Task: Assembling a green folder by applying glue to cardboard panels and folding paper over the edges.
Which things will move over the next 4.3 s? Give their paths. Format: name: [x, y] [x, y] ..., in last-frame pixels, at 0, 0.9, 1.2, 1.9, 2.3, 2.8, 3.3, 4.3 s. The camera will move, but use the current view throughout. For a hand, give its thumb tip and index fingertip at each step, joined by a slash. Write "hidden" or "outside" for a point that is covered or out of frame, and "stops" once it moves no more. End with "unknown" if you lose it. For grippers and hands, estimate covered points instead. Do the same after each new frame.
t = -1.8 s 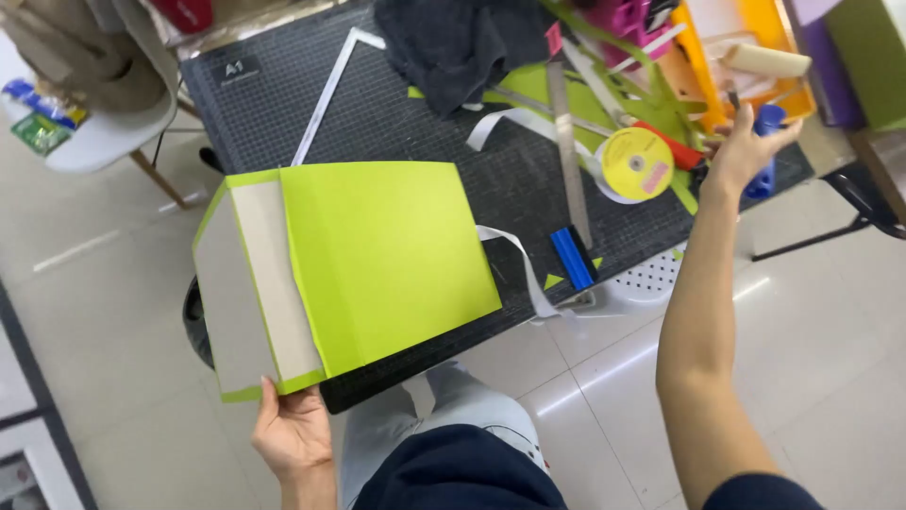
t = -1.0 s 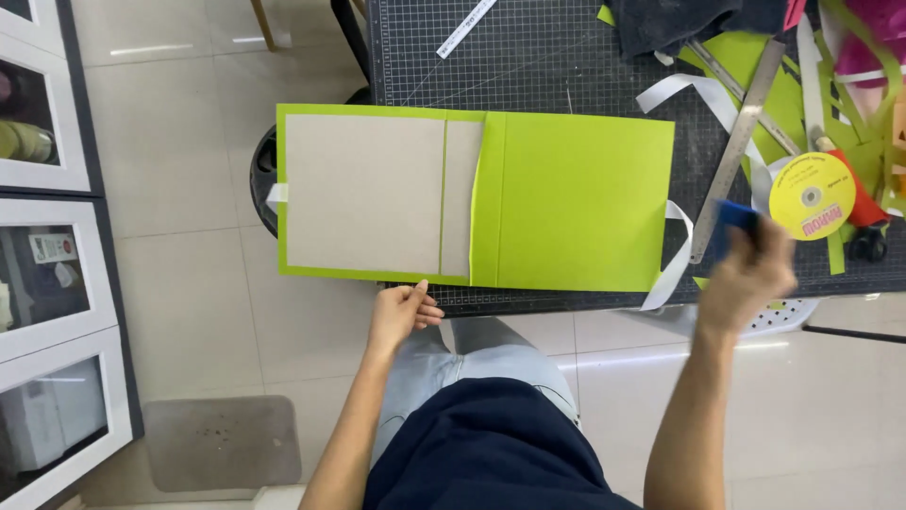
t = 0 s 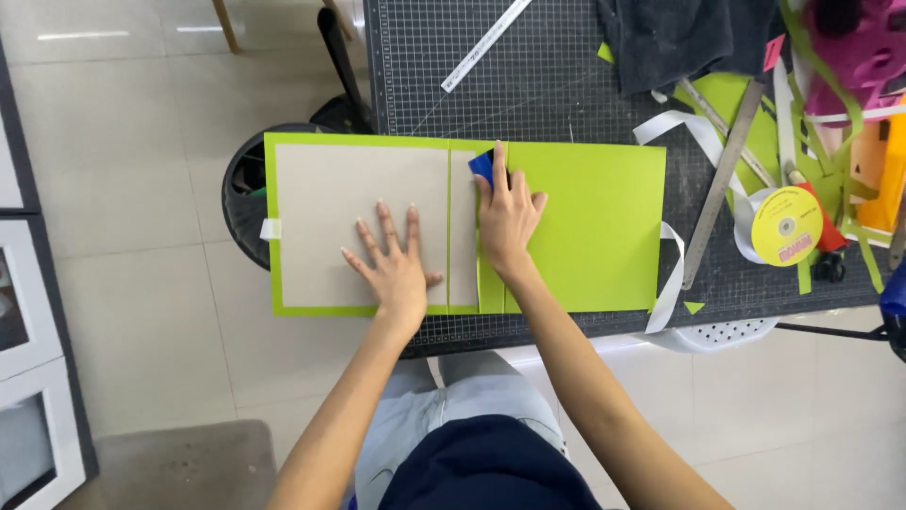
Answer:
green cardboard folder with ribbon ties: [470, 227] [470, 227] [470, 227] [470, 227] [470, 227] [470, 227] [470, 222] [497, 192]
blue squeegee: [487, 169] [499, 167] [484, 216] [487, 283] [496, 288] [473, 249] [520, 199] [644, 406]
left hand: [440, 277]/[412, 211] [440, 276]/[412, 208] [440, 275]/[411, 209] [438, 275]/[413, 211] [437, 275]/[412, 211] [440, 278]/[414, 213] [422, 245]/[402, 208] [409, 328]/[407, 335]
right hand: [476, 176]/[495, 145] [483, 170]/[512, 147] [466, 219]/[496, 196] [473, 282]/[505, 265] [482, 287]/[517, 275] [459, 257]/[480, 230] [507, 201]/[540, 181] [632, 398]/[678, 410]

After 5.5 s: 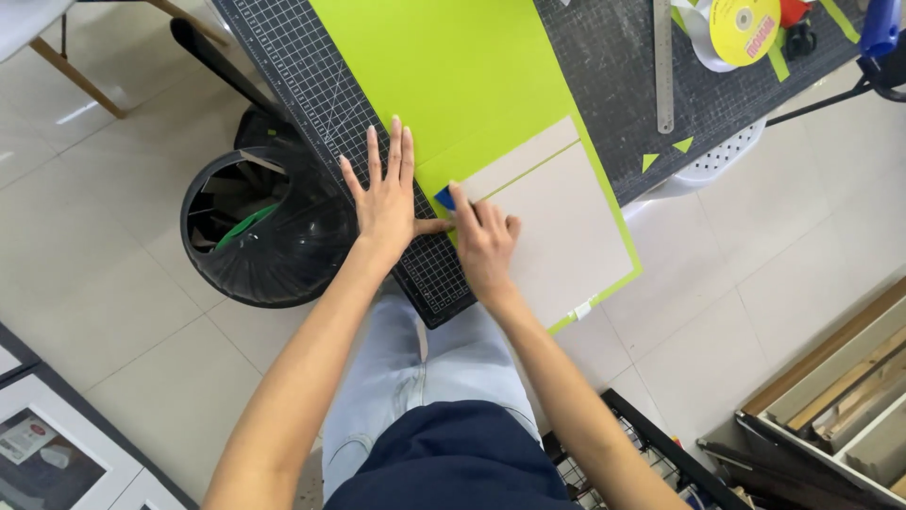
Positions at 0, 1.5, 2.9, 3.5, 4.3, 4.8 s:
blue squeegee: [449, 198] [579, 121] outside [683, 147] [632, 185] [656, 181]
dark gray cloth: hidden hidden outside outside [545, 11] outside
left hand: [452, 230]/[407, 132] [456, 226]/[413, 129] outside outside [559, 158]/[570, 143] outside
right hand: [457, 214]/[454, 187] [573, 129]/[596, 101] outside [644, 142]/[680, 125] [618, 176]/[625, 157] [644, 171]/[647, 152]

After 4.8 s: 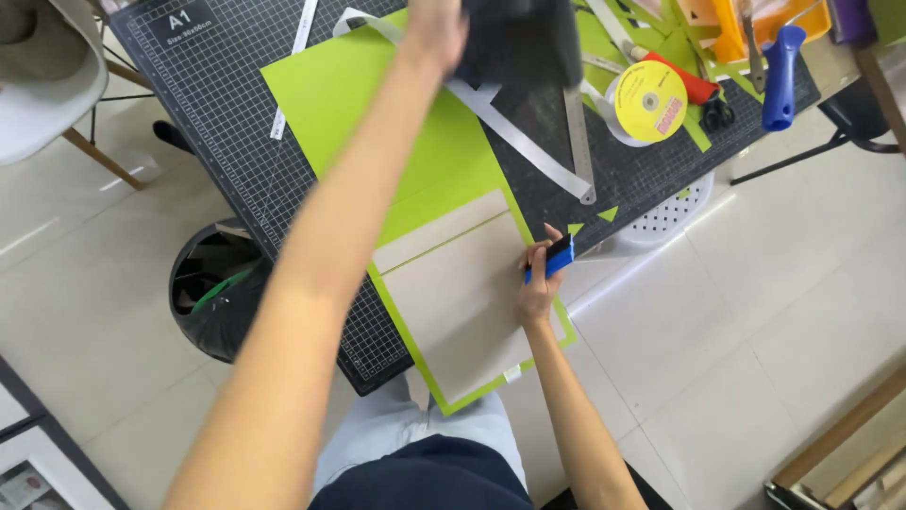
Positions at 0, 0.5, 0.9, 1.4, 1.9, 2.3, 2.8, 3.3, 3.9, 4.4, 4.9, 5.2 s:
blue squeegee: [555, 259] [511, 231] [507, 199] [397, 240] [386, 240] [380, 234] [417, 226] [341, 288] [328, 293] [338, 257] [362, 257] [388, 247]
dark gray cloth: [517, 40] [499, 29] [499, 29] [499, 29] [499, 29] [499, 29] [499, 29] hidden hidden hidden hidden hidden
right hand: [541, 251]/[545, 233] [512, 234]/[523, 208] [495, 202]/[518, 175] [414, 243]/[414, 221] [397, 242]/[401, 220] [391, 239]/[393, 218] [406, 230]/[416, 211] [352, 277]/[336, 274] [345, 271]/[318, 275] [349, 265]/[334, 254] [373, 261]/[378, 239] [382, 256]/[389, 236]

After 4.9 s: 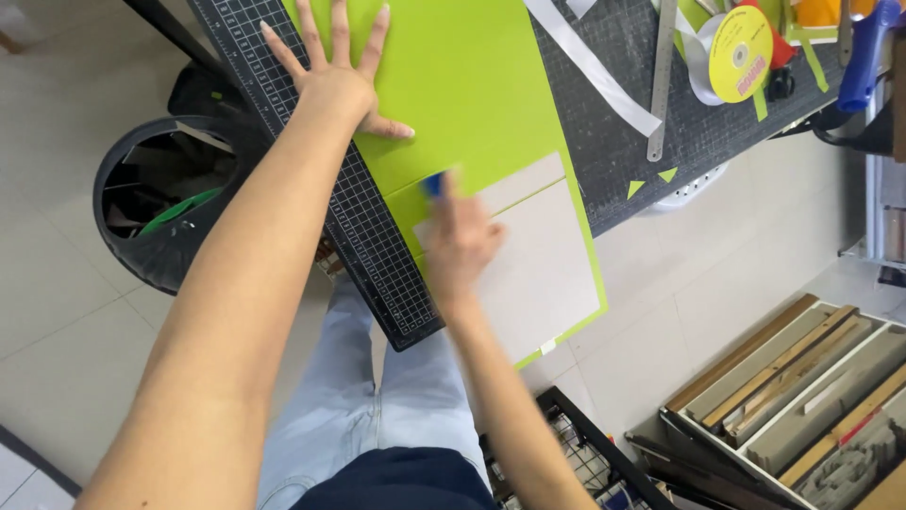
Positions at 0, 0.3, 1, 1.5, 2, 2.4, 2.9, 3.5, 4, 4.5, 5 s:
blue squeegee: [436, 187] [471, 178] [529, 144] [554, 120] [544, 131] [576, 119] [539, 159] [537, 158] [523, 159] [455, 192] [536, 158]
right hand: [448, 194]/[462, 167] [460, 189]/[478, 165] [517, 154]/[540, 131] [544, 130]/[570, 107] [546, 133]/[567, 113] [563, 123]/[592, 101] [542, 161]/[559, 143] [540, 162]/[555, 143] [533, 169]/[539, 147] [471, 193]/[480, 171] [540, 190]/[538, 163]

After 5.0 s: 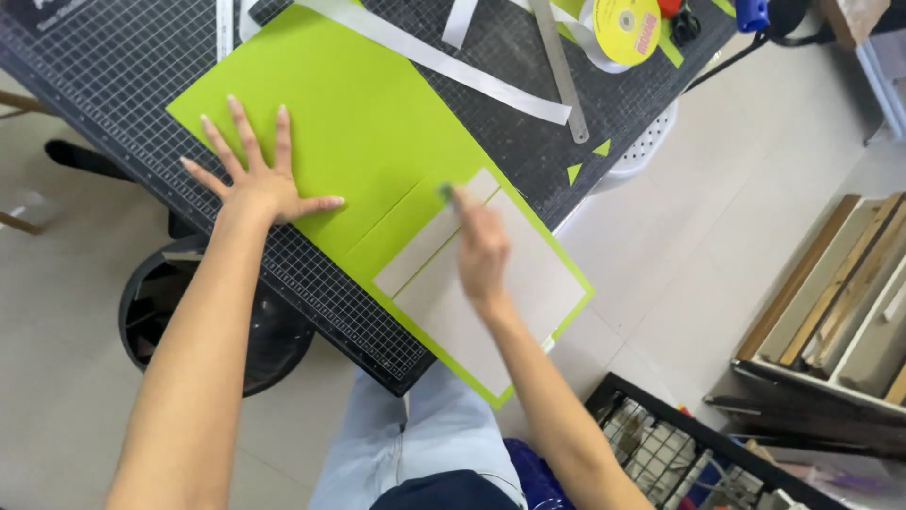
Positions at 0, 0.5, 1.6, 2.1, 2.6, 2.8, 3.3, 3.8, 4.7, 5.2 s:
green cardboard folder with ribbon ties: [411, 213] [411, 213] [411, 213] [411, 213] [411, 213] [411, 213] [411, 213] [411, 213] [399, 222] [380, 207]
blue squeegee: [447, 194] [461, 164] [485, 165] [460, 148] [377, 239] [339, 266] [457, 137] [355, 231] [517, 97] [490, 184]
left hand: [345, 205]/[280, 112] [342, 204]/[284, 112] [341, 205]/[284, 114] [344, 201]/[279, 109] [344, 203]/[280, 111] [343, 201]/[281, 109] [346, 201]/[279, 109] [346, 200]/[282, 110] [416, 402]/[389, 396] [327, 259]/[284, 247]
right hand: [462, 220]/[449, 199] [481, 189]/[467, 160] [494, 174]/[469, 167] [459, 153]/[449, 164] [378, 242]/[353, 256] [354, 274]/[324, 282] [472, 115]/[452, 127] [376, 230]/[349, 232] [495, 73]/[491, 43] [493, 186]/[473, 172]

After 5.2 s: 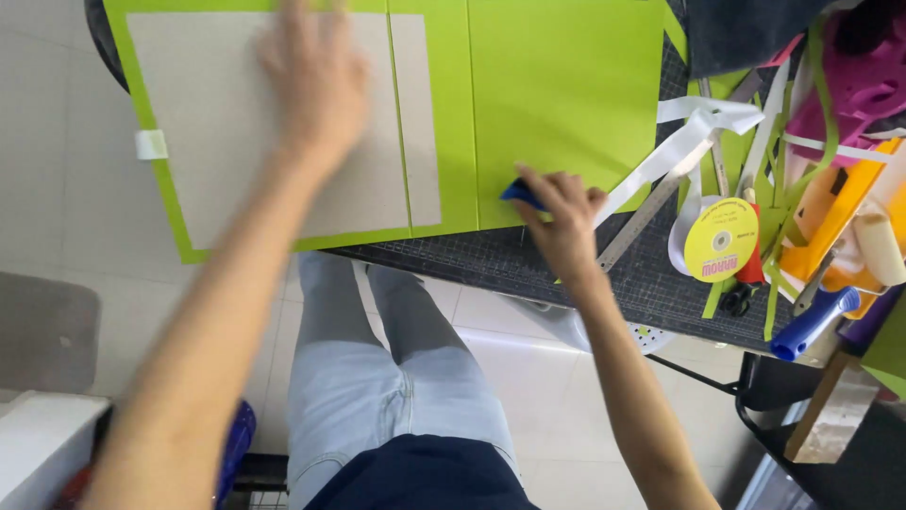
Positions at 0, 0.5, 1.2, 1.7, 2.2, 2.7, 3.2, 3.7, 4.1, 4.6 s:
blue squeegee: [522, 194] [483, 143] [475, 93] [490, 66] [505, 39] [480, 210] [480, 187] [481, 209] [509, 178] [498, 105]
left hand: [350, 56]/outside [448, 97]/[417, 39] [440, 96]/[412, 39] [439, 98]/[411, 43] [441, 100]/[413, 45] [443, 99]/[416, 50] [443, 102]/[418, 60] [444, 104]/[418, 55] [418, 71]/[395, 20] [456, 104]/[446, 48]
right hand: [521, 200]/[526, 166] [481, 139]/[487, 127] [467, 90]/[478, 72] unknown

